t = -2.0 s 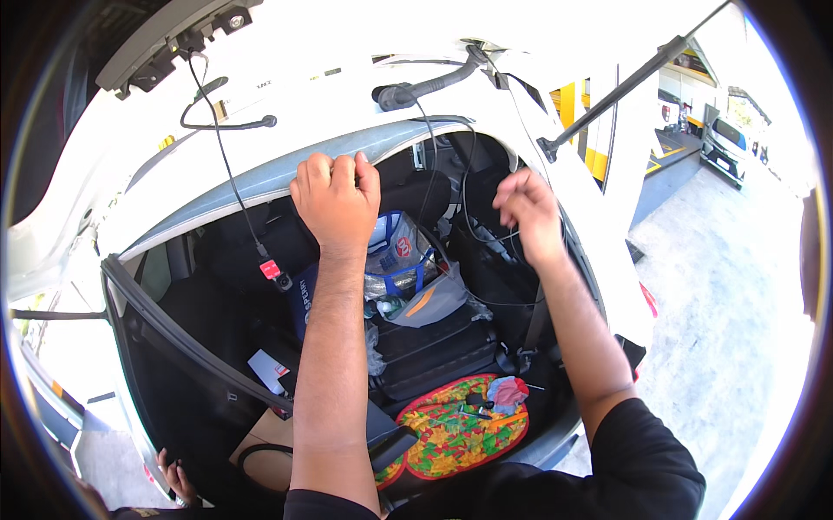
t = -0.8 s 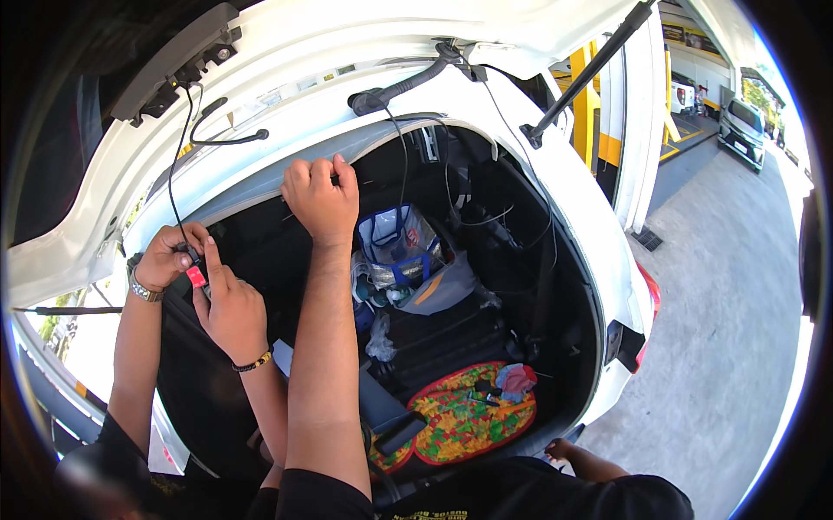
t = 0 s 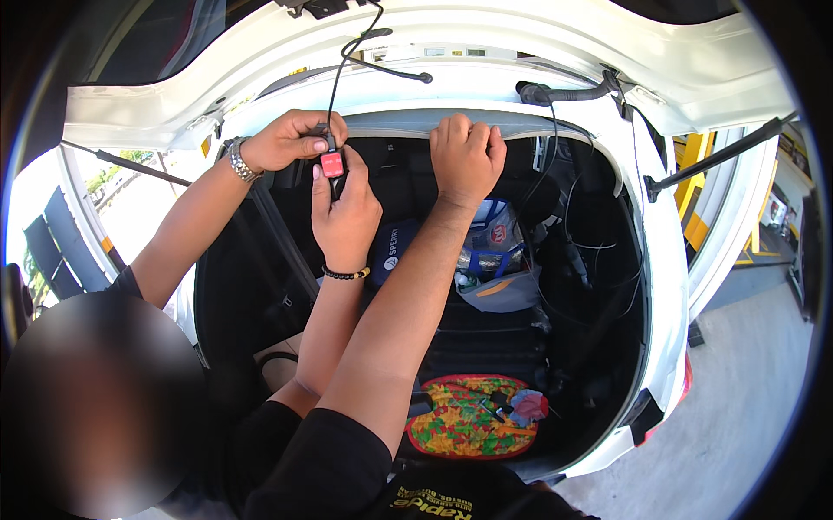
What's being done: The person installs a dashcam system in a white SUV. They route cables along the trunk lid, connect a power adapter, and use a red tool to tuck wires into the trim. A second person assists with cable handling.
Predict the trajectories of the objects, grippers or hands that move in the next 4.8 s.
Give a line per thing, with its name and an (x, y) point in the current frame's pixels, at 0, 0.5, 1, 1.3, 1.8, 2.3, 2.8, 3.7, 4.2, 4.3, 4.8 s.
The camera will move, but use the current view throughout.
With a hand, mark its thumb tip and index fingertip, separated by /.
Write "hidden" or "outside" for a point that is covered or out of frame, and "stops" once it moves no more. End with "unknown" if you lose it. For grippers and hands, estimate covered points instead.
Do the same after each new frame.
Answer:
gray and black plastic trim cover: (319, 5) (319, 5) (319, 5) (319, 5) outside outside outside hidden hidden hidden hidden
left hand: (495, 131)/(484, 139) (497, 128)/(484, 136) (496, 110)/(485, 106) (414, 10)/(401, 10) outside outside/(407, 7) outside outside outside outside outside
right hand: (527, 476)/(526, 478) (526, 473)/(525, 473) (507, 447)/(505, 444) (509, 351)/(504, 343) (540, 71)/(531, 41) outside outside outside stops

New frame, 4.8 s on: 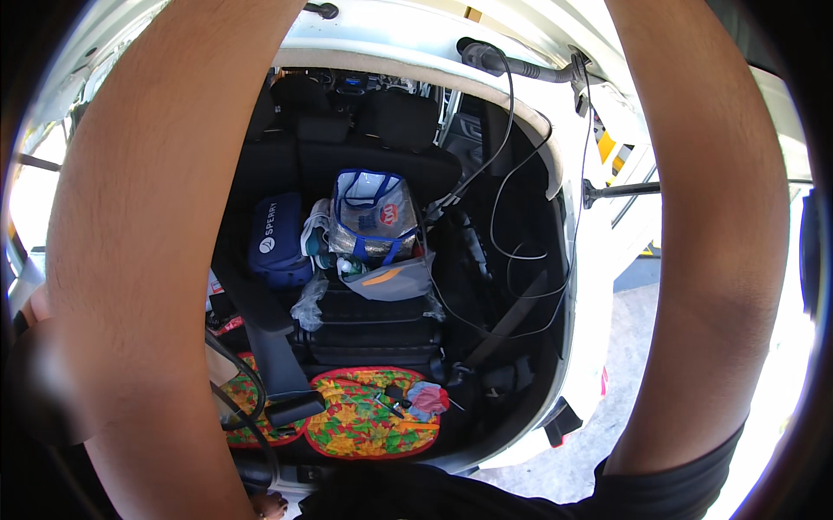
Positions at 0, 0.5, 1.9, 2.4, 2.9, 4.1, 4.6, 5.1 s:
left hand: outside outside outside outside outside (341, 406)/(339, 408) (346, 446)/(345, 447) (272, 317)/(253, 290)

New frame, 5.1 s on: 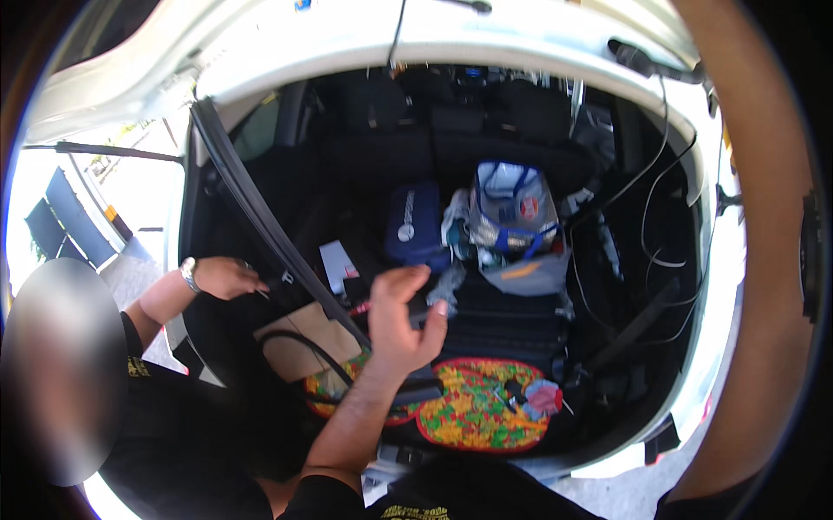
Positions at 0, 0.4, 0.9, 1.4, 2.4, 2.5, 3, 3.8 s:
gray and black plastic trim cover: hidden outside outside (478, 414) (483, 428) stops
thin black dashcam cable with USB plug: (397, 32) (397, 32) (397, 32) (397, 32) outside outside (772, 321) (649, 347)

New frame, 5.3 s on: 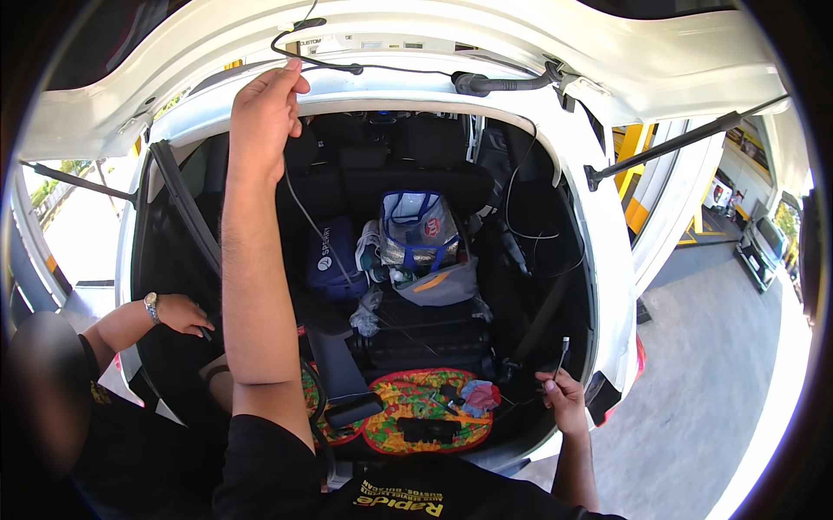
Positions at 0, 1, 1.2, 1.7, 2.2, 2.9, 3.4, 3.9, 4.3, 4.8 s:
thin black dashcam cable with USB plug: (289, 179) (433, 150) (433, 124) (412, 153) (402, 152) (425, 148) (426, 147) (417, 152) (410, 156) (407, 168)
black ribbed rubber wiring boot: (510, 84) (481, 91) (478, 85) (482, 86) (489, 90) (509, 90) (505, 91) (488, 86) (501, 88) (510, 81)
left hand: (301, 68)/(306, 97) (397, 86)/(420, 98) (463, 22)/(472, 30) (468, 57)/(470, 55) (458, 77)/(458, 73) (463, 81)/(468, 82) (461, 83)/(471, 80) (455, 73)/(460, 68) (476, 72)/(469, 71) (482, 86)/(453, 75)
right hand: (543, 381)/(536, 376) (489, 97)/(476, 78) (480, 93)/(471, 73) (485, 93)/(473, 72) (495, 96)/(496, 85) (503, 94)/(498, 75) (501, 97)/(500, 85) (489, 95)/(481, 77) (508, 90)/(503, 71) (544, 67)/(553, 71)

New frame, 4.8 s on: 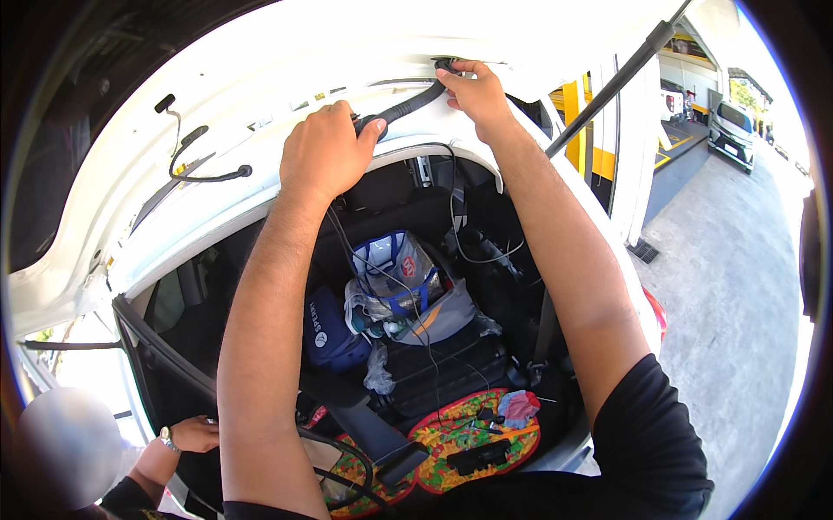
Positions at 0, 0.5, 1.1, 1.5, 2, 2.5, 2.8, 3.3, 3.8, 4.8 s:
thin black dashcam cable with USB plug: (342, 240) (329, 225) (328, 231) (338, 233) (334, 225) (341, 205) (352, 208) (360, 210) (345, 220) (358, 492)
black ribbed rubber wiring boot: (409, 105) (399, 108) (402, 104) (401, 123) (381, 107) (365, 118) (359, 129) (367, 125) (385, 106) hidden
left hand: (376, 128)/(345, 129) (369, 115)/(348, 118) (362, 124)/(357, 110) (372, 113)/(362, 120) (367, 101)/(355, 108) (330, 99)/(337, 80) (351, 118)/(348, 106) (348, 116)/(341, 114) (348, 119)/(339, 118) (338, 480)/(334, 466)
right hand: (438, 73)/(452, 70) (439, 73)/(454, 74) (446, 81)/(454, 72) (430, 84)/(444, 79) (385, 124)/(375, 95) (375, 103)/(374, 90) (382, 92)/(382, 90) (379, 106)/(381, 90) (371, 123)/(376, 100) (490, 317)/(490, 304)

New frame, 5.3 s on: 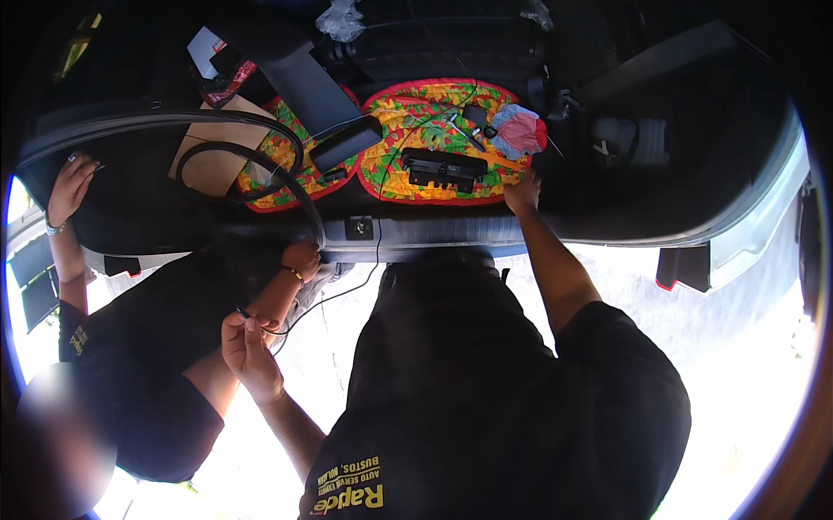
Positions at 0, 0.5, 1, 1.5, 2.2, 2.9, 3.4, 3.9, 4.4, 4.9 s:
thin black dashcam cable with USB plug: (319, 303) (245, 322) (184, 385) (472, 504) (567, 446) (617, 423) (610, 422) (611, 425) (615, 414) (613, 415)
thin metal fish wire with hooked end: hidden (528, 161) (764, 360) (483, 471) (572, 415) (608, 423) (607, 423) (608, 426) (613, 415) (613, 416)
left hand: (245, 320)/(246, 313) (167, 355)/(167, 343) (109, 415)/(110, 398) (452, 498)/(445, 493) (536, 447)/(573, 442) (601, 425)/(612, 420) (593, 426)/(602, 429) (594, 430)/(604, 432) (604, 417)/(608, 417) (605, 420)/(613, 411)
right hand: (510, 182)/(523, 170) (535, 156)/(536, 152) (738, 380)/(748, 349) (491, 480)/(501, 480) (593, 423)/(585, 419) (625, 427)/(623, 418) (629, 414)/(630, 411) (616, 422)/(626, 418) (620, 419)/(629, 407) (625, 418)/(632, 410)

